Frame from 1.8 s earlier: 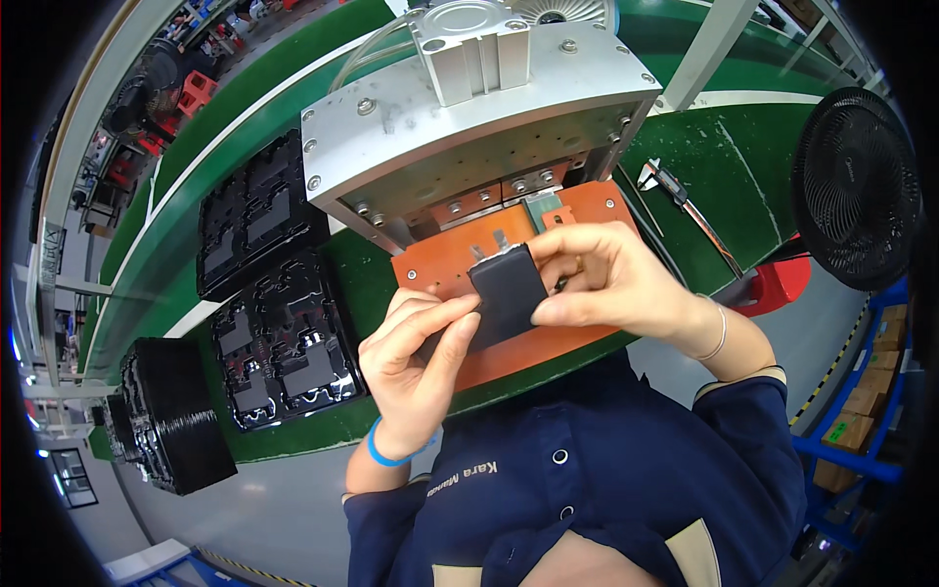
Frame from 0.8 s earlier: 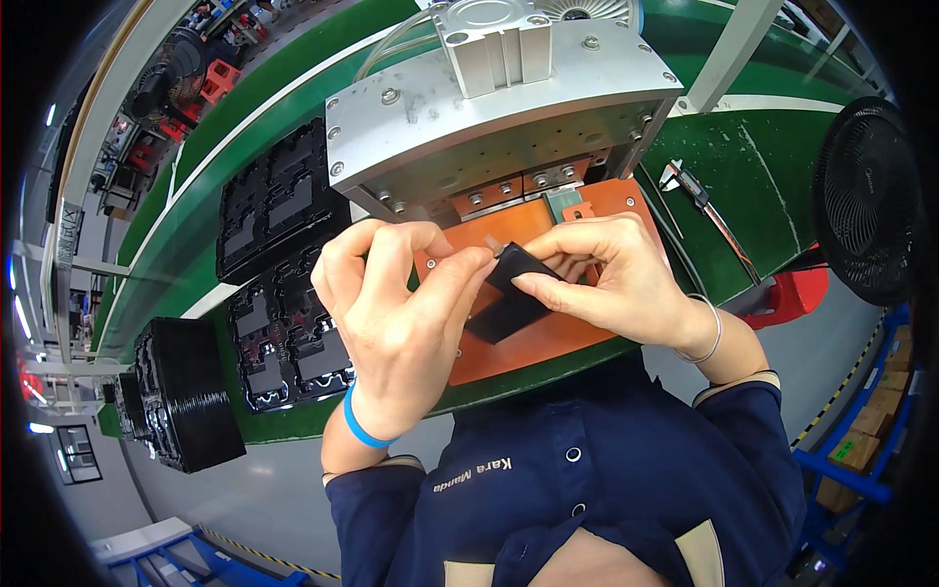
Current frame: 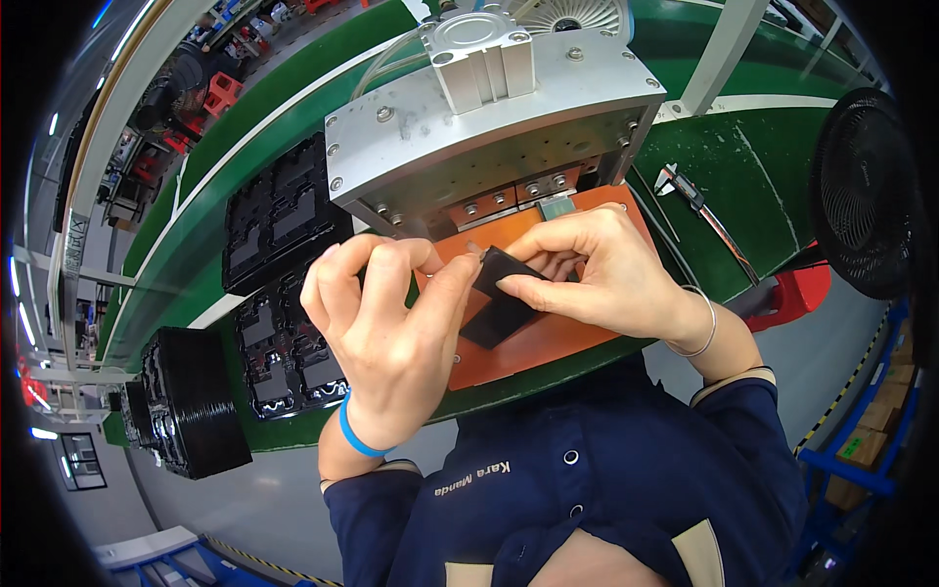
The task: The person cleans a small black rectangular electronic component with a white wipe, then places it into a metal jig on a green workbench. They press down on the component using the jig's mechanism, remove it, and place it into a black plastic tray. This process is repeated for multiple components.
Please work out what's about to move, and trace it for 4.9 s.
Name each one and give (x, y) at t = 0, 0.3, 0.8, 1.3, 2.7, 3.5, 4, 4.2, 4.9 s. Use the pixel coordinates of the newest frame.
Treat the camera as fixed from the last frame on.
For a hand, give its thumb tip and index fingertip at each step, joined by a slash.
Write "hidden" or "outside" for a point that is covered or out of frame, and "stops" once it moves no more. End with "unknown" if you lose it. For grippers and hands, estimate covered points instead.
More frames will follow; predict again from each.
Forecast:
black L-shaped electronic component: (503, 298) (501, 301) (498, 300) (499, 318) (466, 302) (457, 308) (460, 314) stops
left hand: (451, 282)/(457, 262) (455, 276)/(454, 266) (385, 283)/(375, 265) (442, 256)/(449, 266) (497, 300)/(508, 283) (485, 294)/(482, 300) (499, 307)/(492, 311) stops
right hand: (512, 292)/(501, 272) (508, 296)/(497, 274) (508, 286)/(496, 270) (510, 306)/(503, 294) (532, 262)/(517, 260) (535, 247)/(533, 246) (531, 297)/(529, 295) (537, 301)/(534, 291) (548, 293)/(542, 281)

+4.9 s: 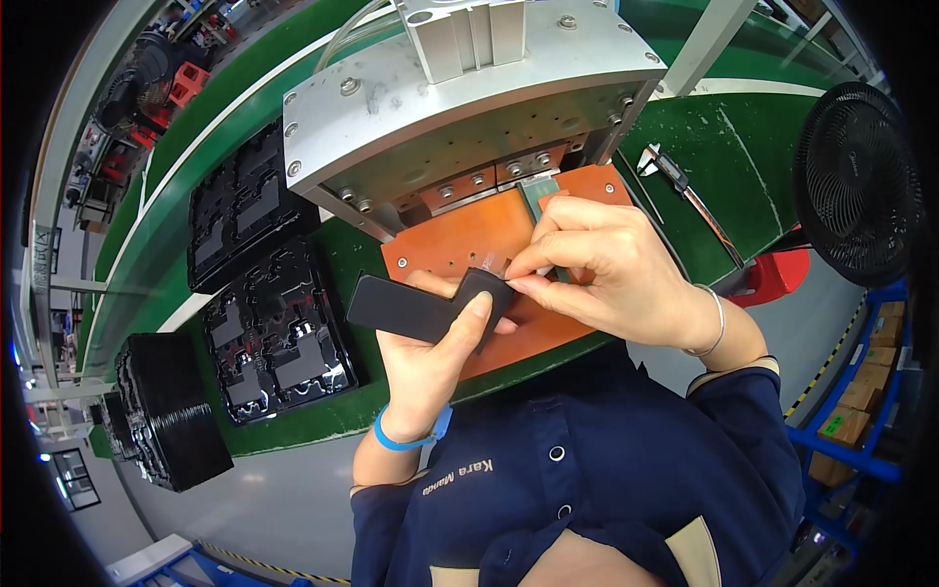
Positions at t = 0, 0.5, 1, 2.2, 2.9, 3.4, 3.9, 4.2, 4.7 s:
black L-shaped electronic component: (437, 311) (437, 312) (437, 314) (443, 332) (432, 320) (431, 337) (420, 329) (425, 337) (426, 341)
left hand: (480, 298)/(470, 299) (479, 303)/(469, 304) (480, 302)/(470, 303) (484, 313)/(469, 307) (458, 309)/(441, 306) (467, 318)/(444, 317) (450, 309)/(433, 309) (461, 315)/(436, 314) (457, 318)/(438, 322)
right hand: (532, 282)/(526, 270) (529, 287)/(523, 273) (523, 284)/(517, 267) (521, 275)/(511, 263) (501, 283)/(478, 275) (492, 279)/(459, 279) (490, 278)/(454, 277) (492, 281)/(465, 285) (483, 277)/(455, 280)

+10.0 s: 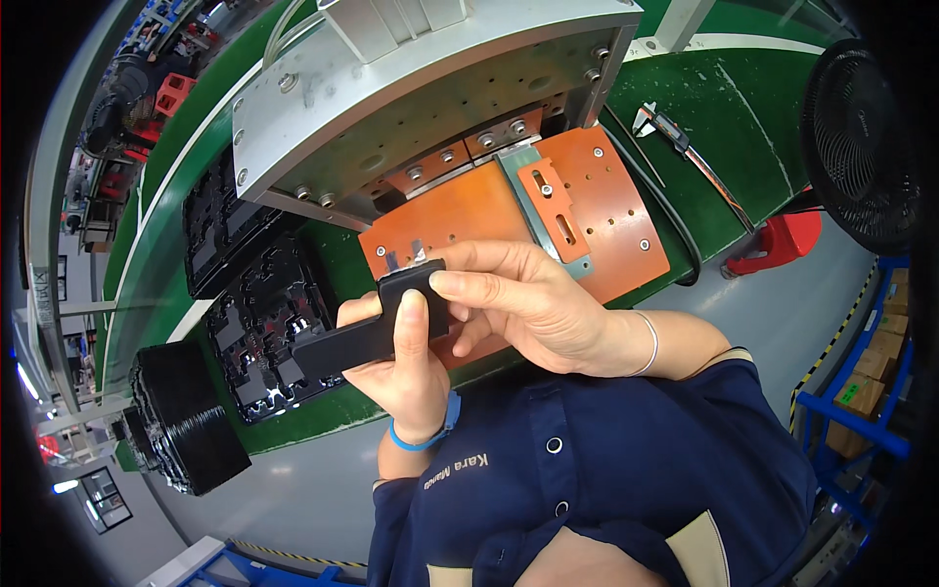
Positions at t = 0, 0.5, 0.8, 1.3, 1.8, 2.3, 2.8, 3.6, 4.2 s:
black L-shaped electronic component: (384, 327) (394, 316) (401, 318) (405, 319) (394, 309) (394, 308) (408, 306) stops
small white wipe: hidden (496, 242) (494, 236) (490, 227) (486, 219) hidden hidden (505, 265) (490, 268)
left hand: (401, 302)/(395, 303) (425, 305)/(421, 290) (440, 296)/(423, 282) (453, 299)/(428, 277) (437, 293)/(417, 271) (439, 295)/(421, 269) (454, 298)/(450, 275) stops
right hand: (449, 275)/(415, 278) (482, 286)/(467, 256) (486, 276)/(478, 262) (483, 269)/(474, 256) (485, 254)/(476, 226) (484, 251)/(482, 248) (489, 287)/(493, 282) (502, 289)/(494, 286) (493, 282)/(488, 283)

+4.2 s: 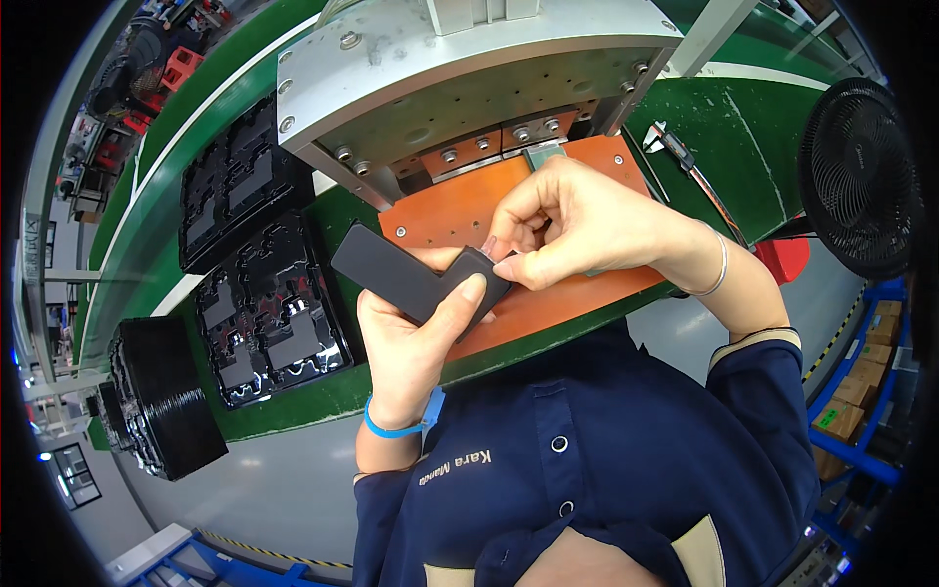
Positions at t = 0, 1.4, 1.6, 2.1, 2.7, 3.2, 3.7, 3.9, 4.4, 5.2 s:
small white wipe: (512, 257) (519, 274) (522, 280) (517, 274) (518, 274) (505, 251) (515, 233) (520, 225) (522, 219) (510, 212)
right hand: (515, 271)/(509, 272) (511, 270)/(503, 270) (515, 273)/(506, 274) (513, 269)/(509, 271) (512, 265)/(507, 273) (501, 264)/(494, 268) (494, 253)/(491, 256) (493, 259)/(492, 255) (489, 254)/(500, 248) (478, 247)/(481, 243)

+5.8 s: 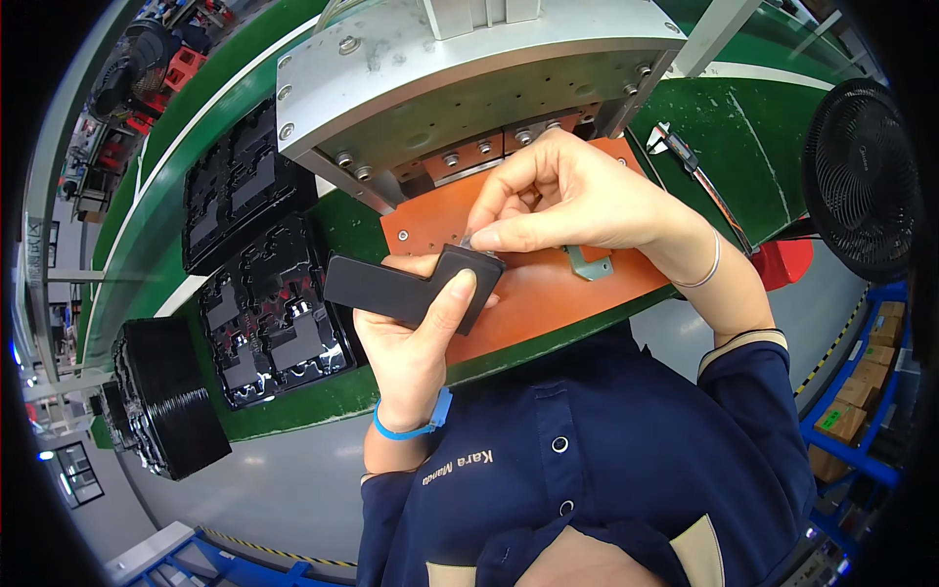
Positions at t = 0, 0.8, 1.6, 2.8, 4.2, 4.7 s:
black L-shaped electronic component: (420, 293) (416, 292) (411, 294) (409, 331) (500, 275) (504, 277)
small white wipe: hidden hidden hidden (539, 364) (520, 188) (562, 190)
left hand: (465, 279)/(453, 263) (458, 278)/(448, 264) (452, 276)/(441, 263) (453, 297)/(411, 285) (479, 322)/(498, 284) (473, 333)/(500, 289)
right hand: (484, 235)/(477, 236) (495, 216)/(494, 215) (494, 224)/(495, 222) (523, 316)/(467, 270) (541, 238)/(515, 218) (580, 232)/(555, 204)

